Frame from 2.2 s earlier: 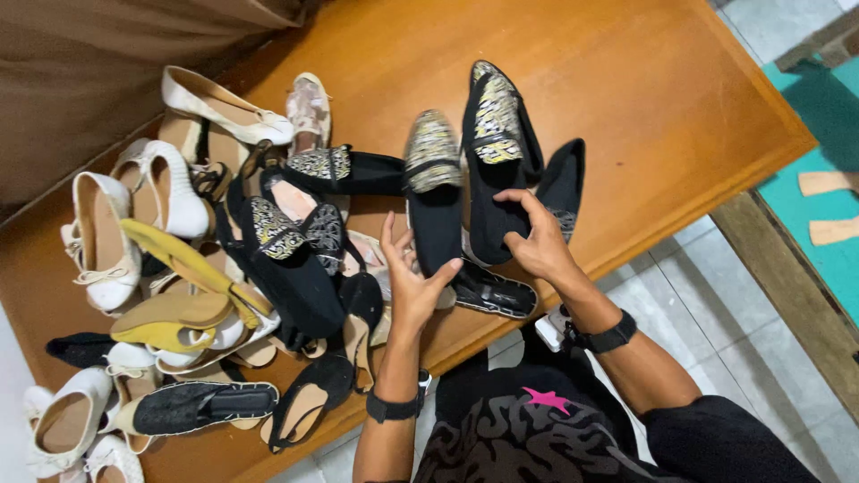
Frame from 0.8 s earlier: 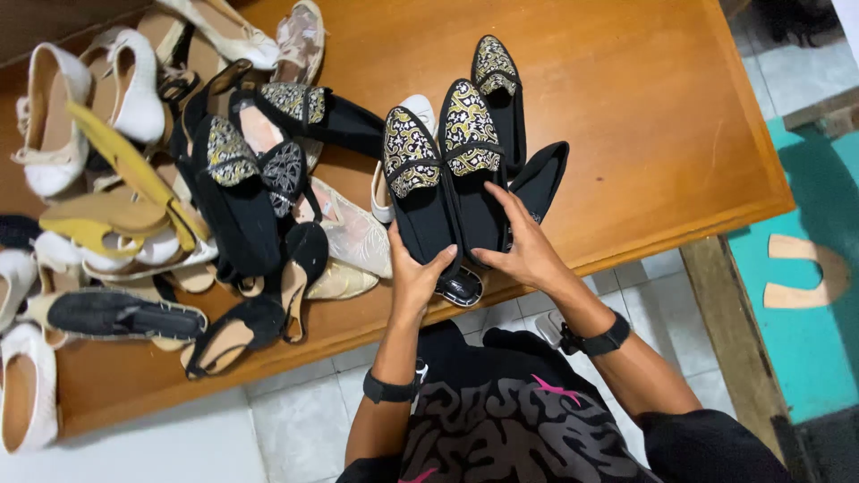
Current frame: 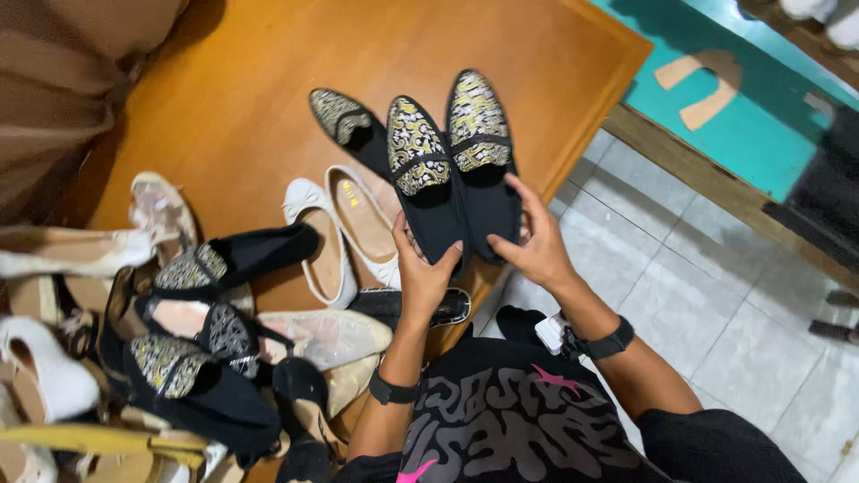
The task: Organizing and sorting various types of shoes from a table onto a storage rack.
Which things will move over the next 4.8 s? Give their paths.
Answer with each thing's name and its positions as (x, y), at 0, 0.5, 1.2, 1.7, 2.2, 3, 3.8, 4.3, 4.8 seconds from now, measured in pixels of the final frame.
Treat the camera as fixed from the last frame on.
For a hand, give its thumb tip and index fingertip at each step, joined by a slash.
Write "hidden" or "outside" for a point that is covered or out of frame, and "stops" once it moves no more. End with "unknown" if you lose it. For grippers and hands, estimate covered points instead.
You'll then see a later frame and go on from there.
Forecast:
black loafer with gold embroidered toe: (425, 181) (659, 187) outside outside hidden hidden hidden hidden hidden
black loafer with gold embroidered toe: (483, 164) (702, 182) outside outside outside outside hidden hidden hidden
left hand: (459, 244)/(407, 207) (641, 259)/(591, 206) outside outside outside unknown
right hand: (491, 239)/(511, 176) (675, 271)/(730, 205) outside outside outside unknown

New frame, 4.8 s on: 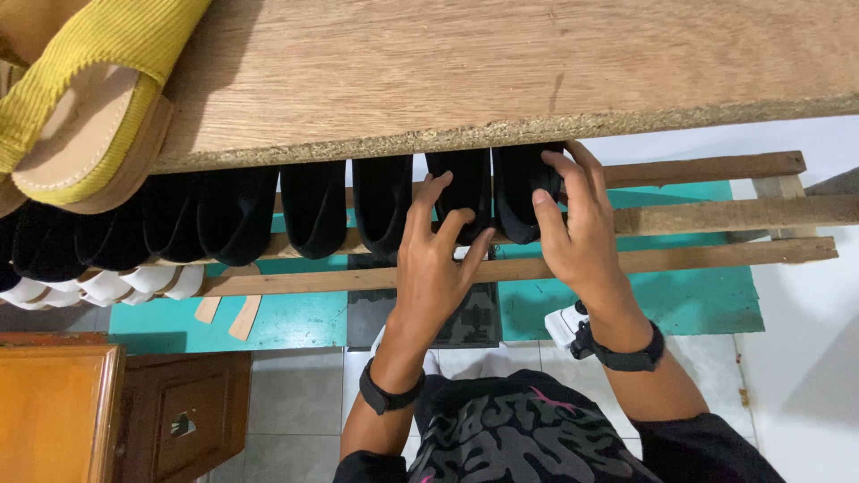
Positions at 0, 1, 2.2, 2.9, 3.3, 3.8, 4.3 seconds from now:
black loafer with gold embroidered toe: (526, 188) (511, 192) (524, 185) (539, 164) (552, 159) (554, 138) (514, 176)
left hand: (489, 228)/(466, 218) (472, 225)/(456, 222) (451, 230)/(437, 201) (440, 237)/(408, 218) (456, 243)/(434, 213) (455, 231)/(440, 207) (423, 257)/(404, 216)
right hand: (539, 190)/(550, 153) (521, 192)/(532, 159) (532, 199)/(554, 146) (486, 225)/(507, 185) (516, 218)/(533, 194) (498, 218)/(520, 193) (474, 241)/(490, 206)

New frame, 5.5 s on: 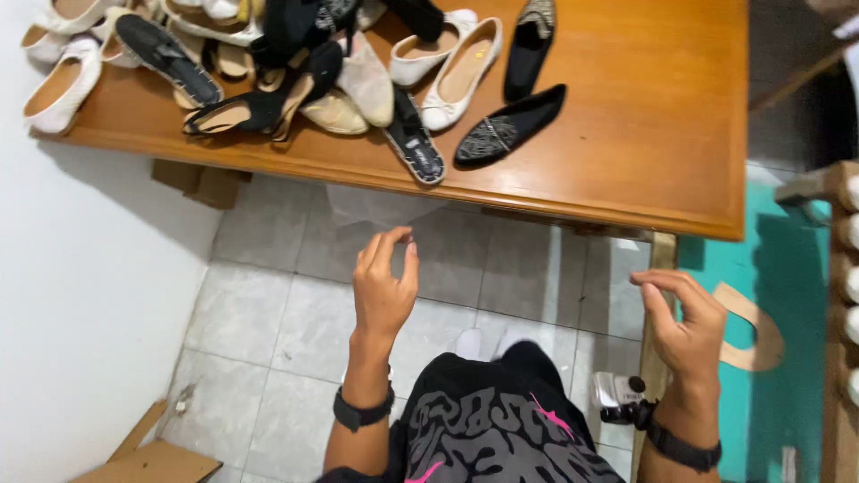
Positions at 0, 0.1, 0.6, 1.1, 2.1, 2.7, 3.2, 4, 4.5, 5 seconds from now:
black loafer with gold patterned toe and strap: (416, 13) (416, 13) (416, 13) (416, 13) (416, 13) (416, 13) outside outside (442, 26) (441, 19)
black loafer with gold patterned toe and strap: (529, 47) (529, 47) (529, 47) (529, 47) (529, 47) (529, 47) (529, 47) (498, 91) (489, 99) (489, 104)
black loafer with silver embroidered toe: (510, 127) (510, 127) (510, 127) (456, 109) (484, 120) (568, 57) (545, 62) stops
left hand: (413, 248)/(411, 234) (390, 243)/(387, 231) (373, 121)/(374, 119) (314, 30)/(315, 30) outside outside (424, 15)/outside (422, 28)/(436, 15) (420, 73)/(429, 70) (436, 56)/(422, 47)
right hand: (650, 285)/(644, 279) (600, 250)/(597, 242) (509, 107)/(508, 100) (471, 42)/(471, 24) (514, 65)/(514, 54) (566, 64)/(578, 50) (524, 50)/(526, 32) (505, 66)/(517, 66) (471, 67)/(476, 73) (476, 74)/(497, 53)

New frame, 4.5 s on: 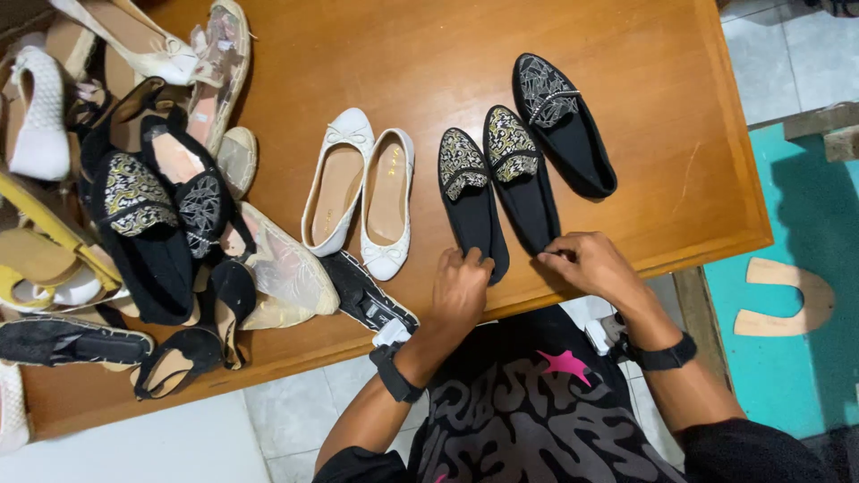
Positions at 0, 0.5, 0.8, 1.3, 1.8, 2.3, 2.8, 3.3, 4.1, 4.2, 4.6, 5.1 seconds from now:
black loafer with gold patterned toe and strap: (471, 204) (466, 194) (466, 192) (474, 185) (572, 190) (820, 414) outside outside outside outside outside outside
black loafer with gold patterned toe and strap: (519, 180) (516, 175) (515, 169) (527, 172) (621, 191) (834, 418) outside outside outside outside outside outside
left hand: (476, 280)/(485, 269) (484, 248)/(459, 237) (482, 254)/(454, 238) (498, 251)/(466, 221) (598, 292)/(582, 247) outside outside outside outside outside outside outside
right hand: (542, 258)/(546, 254) (541, 246)/(554, 205) (546, 249)/(556, 209) (558, 257)/(574, 215) (669, 306)/(706, 287) outside outside outside outside outside outside outside

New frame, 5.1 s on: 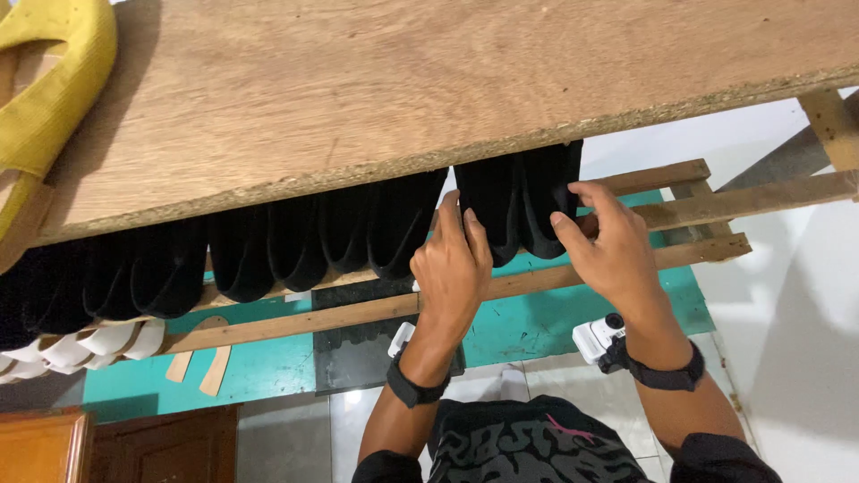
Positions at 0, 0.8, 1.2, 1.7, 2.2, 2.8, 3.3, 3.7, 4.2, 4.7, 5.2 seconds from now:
black loafer with gold embroidered toe: (401, 219) (401, 219) (412, 205) (428, 193) (430, 185) (430, 185) (430, 185) hidden hidden hidden hidden
black loafer with gold patterned toe and strap: (489, 204) (522, 183) (529, 177) (529, 177) (529, 177) (529, 177) (529, 177) hidden hidden hidden hidden
black loafer with gold patterned toe and strap: (550, 196) (577, 178) (583, 177) (581, 175) (570, 164) (566, 164) (576, 226) hidden hidden hidden hidden
left hand: (473, 214)/(453, 193) (540, 250)/(508, 183) (453, 241)/(421, 212) (462, 207)/(454, 198) (530, 252)/(479, 211) (524, 250)/(490, 231) (438, 370)/(408, 342) outside outside outside outside
right hand: (553, 215)/(572, 183) (592, 191)/(608, 157) (598, 185)/(614, 155) (601, 186)/(617, 151) (584, 176)/(588, 135) (586, 181)/(593, 141) (638, 298)/(630, 267) outside outside outside outside

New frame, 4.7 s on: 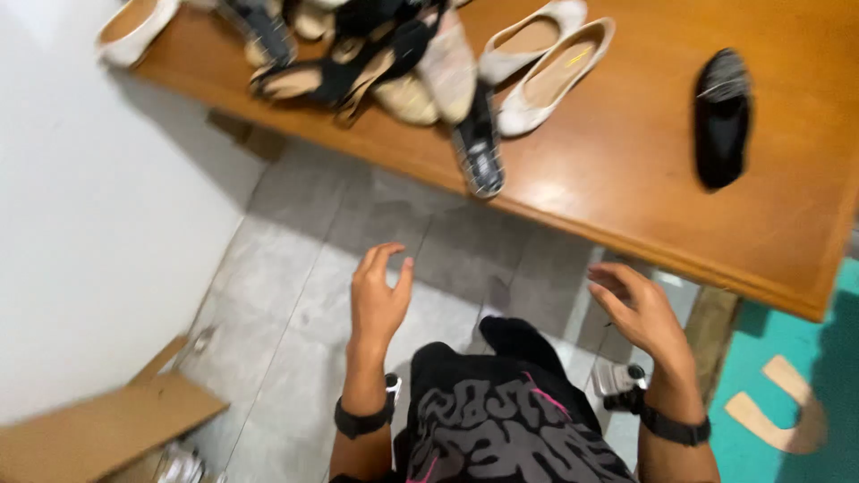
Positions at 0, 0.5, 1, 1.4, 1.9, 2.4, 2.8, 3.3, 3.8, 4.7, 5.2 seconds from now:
white ballet flat with bow: (530, 42) (530, 42) (492, 5) (499, 40) (497, 40) (517, 50) (515, 49) (519, 52) (576, 75) outside outside
white ballet flat with bow: (556, 76) (556, 76) (512, 67) (524, 91) (579, 88) (561, 50) (555, 52) (560, 55) (612, 109) outside outside
left hand: (409, 260)/(400, 247) (433, 82)/(429, 72) (463, 28)/(457, 5) (468, 57)/(468, 40) (477, 73)/(472, 51) (500, 83)/(491, 64) (506, 82)/(491, 67) (504, 91)/(495, 75) (541, 99)/(539, 96) outside outside
right hand: (594, 289)/(595, 269) (549, 99)/(552, 88) (530, 35)/(530, 6) (559, 43)/(557, 42) (613, 106)/(612, 109) (553, 89)/(573, 78) (547, 86)/(575, 72) (544, 96)/(569, 75) (551, 148)/(602, 144) outside outside

